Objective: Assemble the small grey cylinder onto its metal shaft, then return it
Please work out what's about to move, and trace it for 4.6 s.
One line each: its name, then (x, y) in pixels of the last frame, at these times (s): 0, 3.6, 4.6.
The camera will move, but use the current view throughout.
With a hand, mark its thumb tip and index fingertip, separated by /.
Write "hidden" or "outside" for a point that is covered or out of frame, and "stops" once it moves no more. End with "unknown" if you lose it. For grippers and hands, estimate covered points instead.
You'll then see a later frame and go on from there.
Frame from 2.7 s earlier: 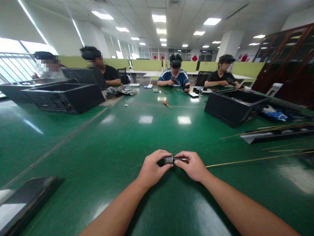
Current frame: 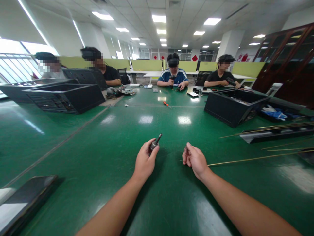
small grey cylinder with metal shaft: (154, 145) (71, 189) (166, 158)
left hand: (158, 147)/(155, 140) (79, 189)/(72, 188) (170, 164)/(169, 156)
right hand: (187, 143)/(185, 153) (172, 172)/(163, 171) (177, 165)/(173, 152)

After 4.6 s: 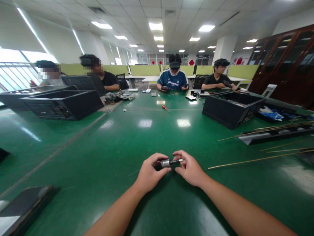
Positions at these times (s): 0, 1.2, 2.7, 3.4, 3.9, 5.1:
small grey cylinder with metal shaft: (166, 163) (168, 164) (168, 164) (167, 163) (166, 162) (158, 155)
left hand: (170, 169)/(168, 160) (170, 169)/(170, 161) (170, 169)/(170, 161) (170, 168)/(169, 160) (169, 166)/(168, 159) (161, 156)/(158, 149)
right hand: (177, 170)/(173, 156) (174, 167)/(174, 165) (175, 167)/(175, 165) (176, 165)/(177, 164) (176, 164)/(177, 163) (189, 146)/(186, 158)

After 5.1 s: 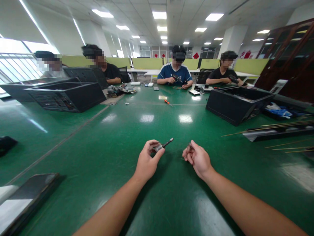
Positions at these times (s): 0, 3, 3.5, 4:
small grey cylinder with metal shaft: (159, 148) (50, 220) hidden hidden
right hand: (191, 141)/(188, 152) (176, 158)/(167, 161) (176, 160)/(167, 162) (175, 162)/(166, 163)

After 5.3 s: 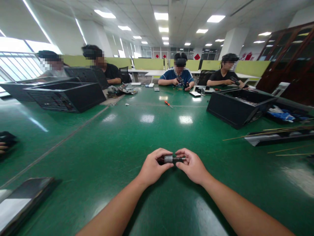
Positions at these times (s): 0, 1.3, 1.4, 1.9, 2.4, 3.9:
right hand: (177, 165)/(175, 156) (176, 162)/(174, 159) (176, 162)/(174, 159) (176, 162)/(174, 159) (176, 162)/(175, 158) (179, 157)/(178, 155)

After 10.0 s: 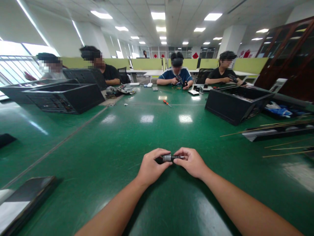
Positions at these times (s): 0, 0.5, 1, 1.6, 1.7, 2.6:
left hand: (171, 162)/(171, 155) (171, 162)/(171, 154) (170, 161)/(170, 154) (169, 160)/(169, 152) (169, 160)/(168, 152) (167, 157)/(166, 150)
right hand: (174, 161)/(174, 158) (175, 160)/(173, 157) (175, 159)/(174, 157) (176, 158)/(175, 155) (176, 157)/(175, 155) (177, 152)/(177, 152)

